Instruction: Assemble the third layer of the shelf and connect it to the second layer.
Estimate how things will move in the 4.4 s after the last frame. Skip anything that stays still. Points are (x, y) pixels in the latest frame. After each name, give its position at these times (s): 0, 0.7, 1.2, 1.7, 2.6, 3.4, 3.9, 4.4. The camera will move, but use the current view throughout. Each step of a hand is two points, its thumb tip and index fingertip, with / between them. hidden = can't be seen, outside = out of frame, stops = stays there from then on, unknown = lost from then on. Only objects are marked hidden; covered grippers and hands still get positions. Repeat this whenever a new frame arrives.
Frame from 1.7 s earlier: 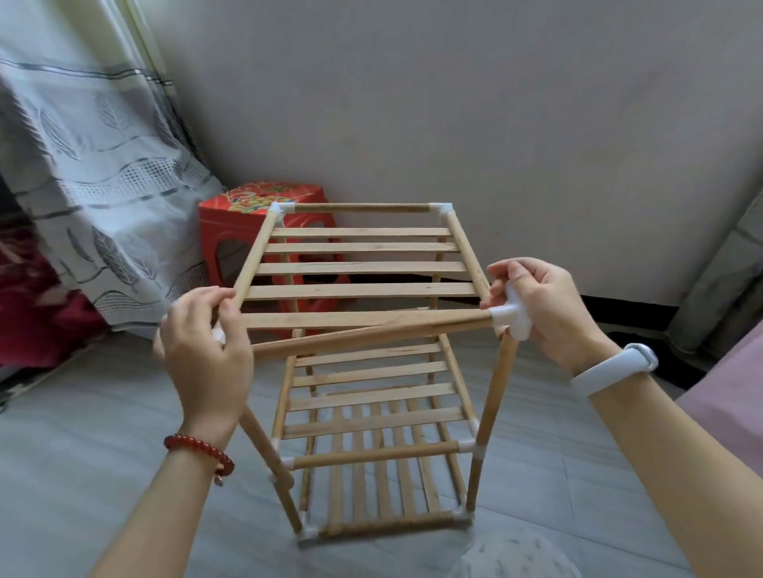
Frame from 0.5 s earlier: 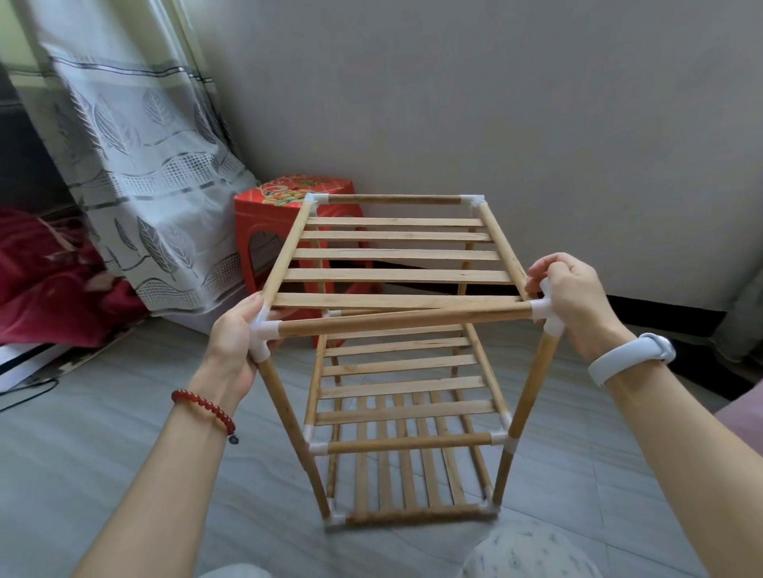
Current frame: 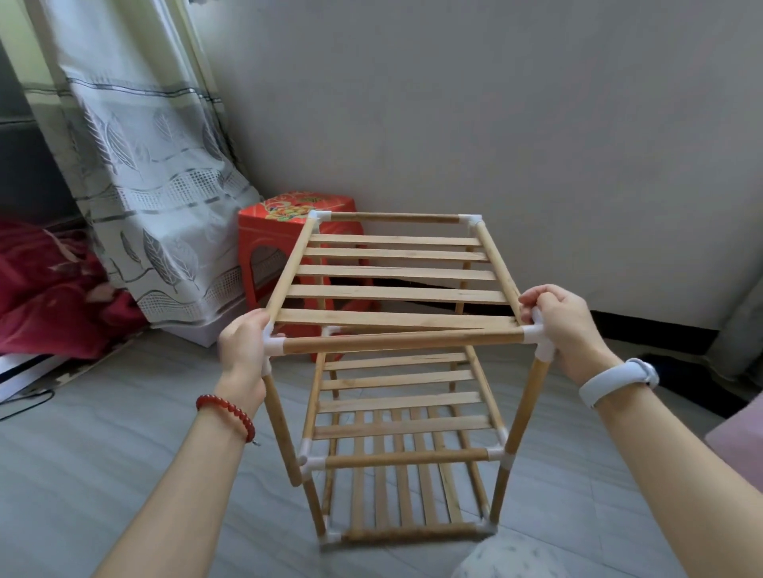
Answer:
three-tier slatted wooden shelf: (399, 372) (410, 350) (395, 383) (367, 402) (371, 392) (371, 397) (359, 396) (395, 375)
left hand: (264, 310)/(267, 307) (585, 330)/(532, 344) (381, 387)/(378, 388) (367, 390)/(352, 386) (365, 379)/(356, 384) (362, 366)/(350, 379) (230, 336)/(234, 324) (289, 379)/(251, 356)
right hand: (541, 302)/(519, 302) (512, 307)/(508, 316) (398, 351)/(395, 359) (383, 346)/(362, 362) (367, 339)/(369, 358) (367, 328)/(364, 369) (291, 409)/(275, 354) (509, 352)/(493, 299)

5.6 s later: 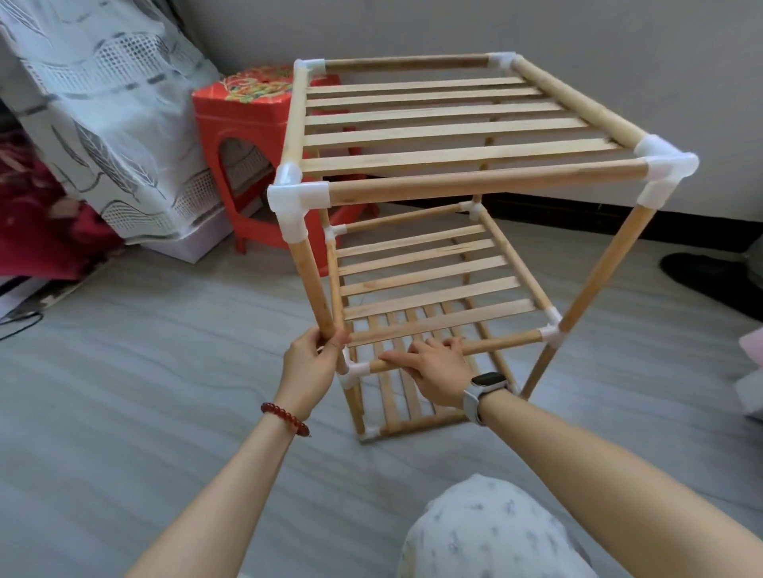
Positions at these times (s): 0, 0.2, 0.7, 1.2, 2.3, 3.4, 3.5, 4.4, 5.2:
three-tier slatted wooden shelf: (435, 262) (436, 263) (437, 279) (435, 274) (402, 288) (454, 263) (452, 266) (450, 272) (451, 275)
left hand: (341, 327)/(349, 334) (345, 333)/(353, 338) (346, 350)/(351, 350) (302, 177)/(330, 164) (193, 203)/(165, 152) (383, 313)/(372, 351) (387, 312)/(381, 344) (382, 324)/(385, 359) (334, 184)/(361, 207)
right hand: (405, 355)/(378, 349) (407, 356)/(377, 350) (406, 359)/(380, 352) (347, 148)/(343, 160) (323, 202)/(340, 172) (416, 343)/(415, 351) (421, 349)/(417, 354) (420, 351)/(421, 358) (393, 167)/(400, 203)

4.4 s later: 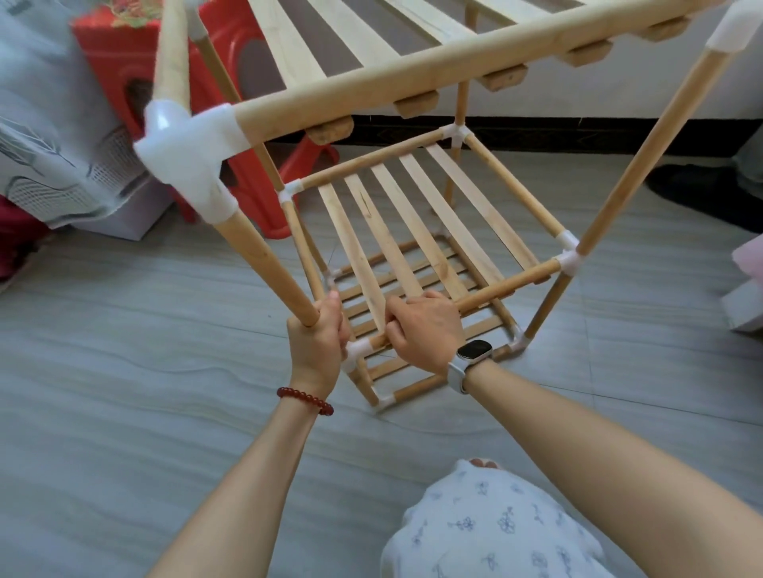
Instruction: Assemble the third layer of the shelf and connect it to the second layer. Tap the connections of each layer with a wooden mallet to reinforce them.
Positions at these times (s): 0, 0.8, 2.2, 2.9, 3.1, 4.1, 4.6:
three-tier slatted wooden shelf: (417, 214) (411, 219) (252, 281) (198, 277) stops
small wooden mallet: hidden hidden hidden (429, 190) (429, 190) (453, 207) (453, 256)
left hand: (332, 290)/(337, 334) (164, 89)/(234, 130) outside (315, 319)/(333, 223) (490, 243)/(491, 196) (446, 272)/(421, 247) (417, 284)/(408, 274)
right hand: (385, 314)/(388, 321) (263, 51)/(300, 118) (306, 65)/(298, 81) (490, 197)/(456, 193) (560, 233)/(536, 230) (435, 236)/(428, 229) (470, 264)/(468, 265)

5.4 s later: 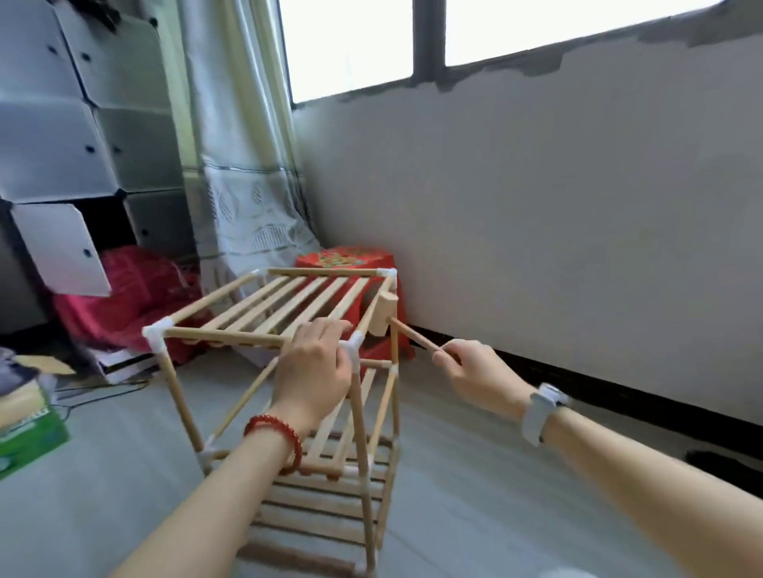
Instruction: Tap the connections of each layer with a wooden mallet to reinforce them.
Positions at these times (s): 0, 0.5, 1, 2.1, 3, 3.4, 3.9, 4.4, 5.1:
three-tier slatted wooden shelf: (304, 411) (294, 406) (295, 408) (291, 410) (293, 400) (265, 416) (267, 417) (266, 417) (261, 407)
small wooden mallet: (403, 327) (362, 300) (418, 209) (375, 323) (403, 281) (374, 279) (418, 199) (379, 317) (419, 275)
left hand: (342, 343)/(351, 320) (298, 370)/(308, 324) (293, 366)/(302, 324) (295, 368)/(303, 329) (287, 349)/(299, 334) (295, 368)/(292, 322) (288, 365)/(291, 319) (290, 366)/(292, 321) (370, 312)/(356, 309)
right hand: (434, 348)/(431, 357) (393, 332)/(395, 343) (432, 268)/(435, 279) (406, 355)/(413, 372) (422, 299)/(422, 316) (404, 288)/(409, 302) (421, 264)/(423, 273) (403, 348)/(414, 363) (434, 304)/(428, 323)

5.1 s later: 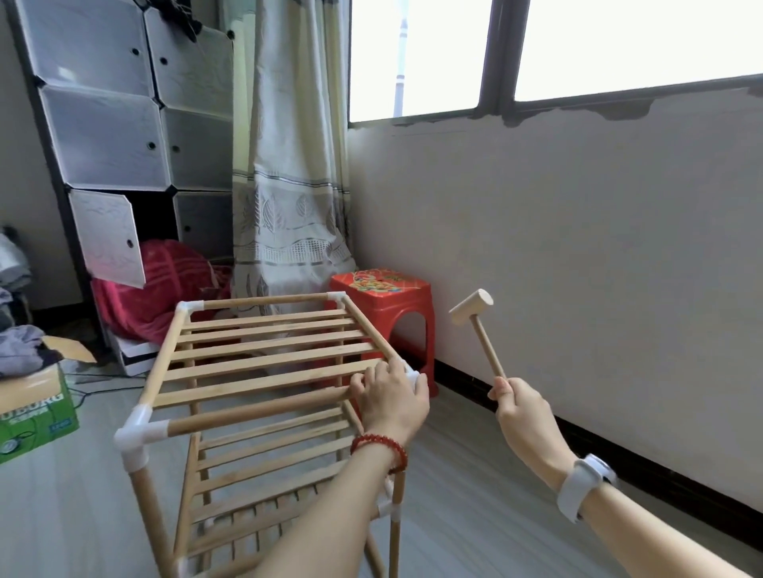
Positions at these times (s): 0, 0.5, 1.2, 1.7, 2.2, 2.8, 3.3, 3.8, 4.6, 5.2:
three-tier slatted wooden shelf: (280, 453) (247, 488) (246, 475) (232, 477) (208, 497) (218, 476) (250, 478) (241, 482) stops
small wooden mallet: (482, 334) (405, 373) (468, 274) (402, 353) (409, 325) (455, 345) (407, 328) (448, 244) (395, 394) (397, 388)
left hand: (421, 369)/(403, 360) (199, 425)/(148, 465) (337, 417)/(324, 393) (304, 411)/(308, 395) (208, 385)/(227, 428) (350, 382)/(332, 371) (275, 400)/(252, 424) (268, 404)/(255, 416) stops
right hand: (500, 374)/(489, 395) (430, 413)/(420, 429) (468, 349)/(468, 361) (435, 389)/(437, 411) (432, 367)/(424, 391) (479, 376)/(469, 398) (439, 358)/(437, 381) (461, 317)/(454, 334) (427, 429)/(440, 442) (425, 423)/(434, 447)

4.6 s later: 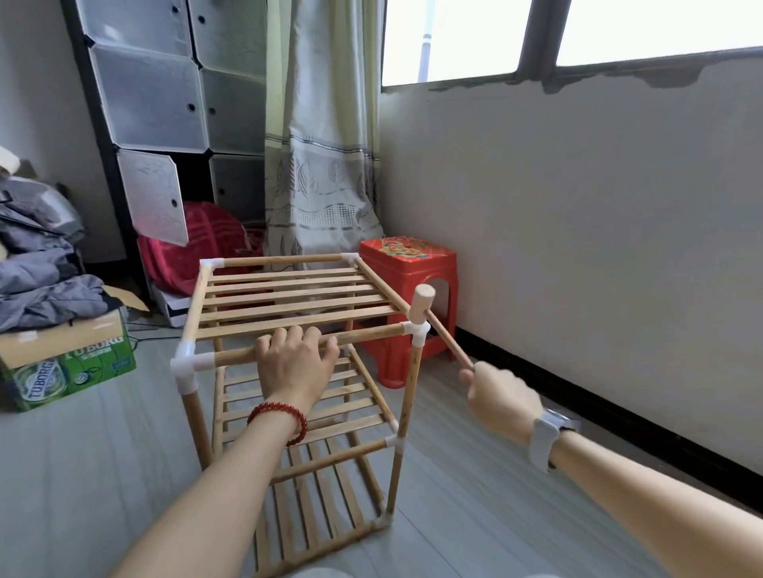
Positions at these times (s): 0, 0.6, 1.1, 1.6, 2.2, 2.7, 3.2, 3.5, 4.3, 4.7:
three-tier slatted wooden shelf: (304, 399) (306, 399) (305, 401) (306, 401) (313, 402) (332, 389) (396, 375) (396, 399) (399, 430) (399, 430)
small wooden mallet: (439, 328) (440, 324) (508, 218) (437, 317) (275, 286) (395, 248) (572, 306) (574, 403) (572, 444) (536, 450)
left hand: (330, 333)/(317, 342) (330, 334)/(317, 344) (330, 334)/(318, 344) (328, 329)/(325, 331) (218, 394)/(205, 388) (283, 334)/(288, 329) (465, 322)/(473, 309) (519, 402)/(521, 394) (554, 390)/(564, 423) (530, 391)/(532, 417)
right hand: (467, 355)/(475, 369) (464, 352)/(469, 373) (488, 291)/(485, 310) (456, 351)/(458, 378) (314, 326)/(313, 342) (395, 293)/(382, 308) (548, 346)/(536, 355) (554, 438)/(544, 443) (605, 461)/(597, 471) (566, 470)/(568, 495)

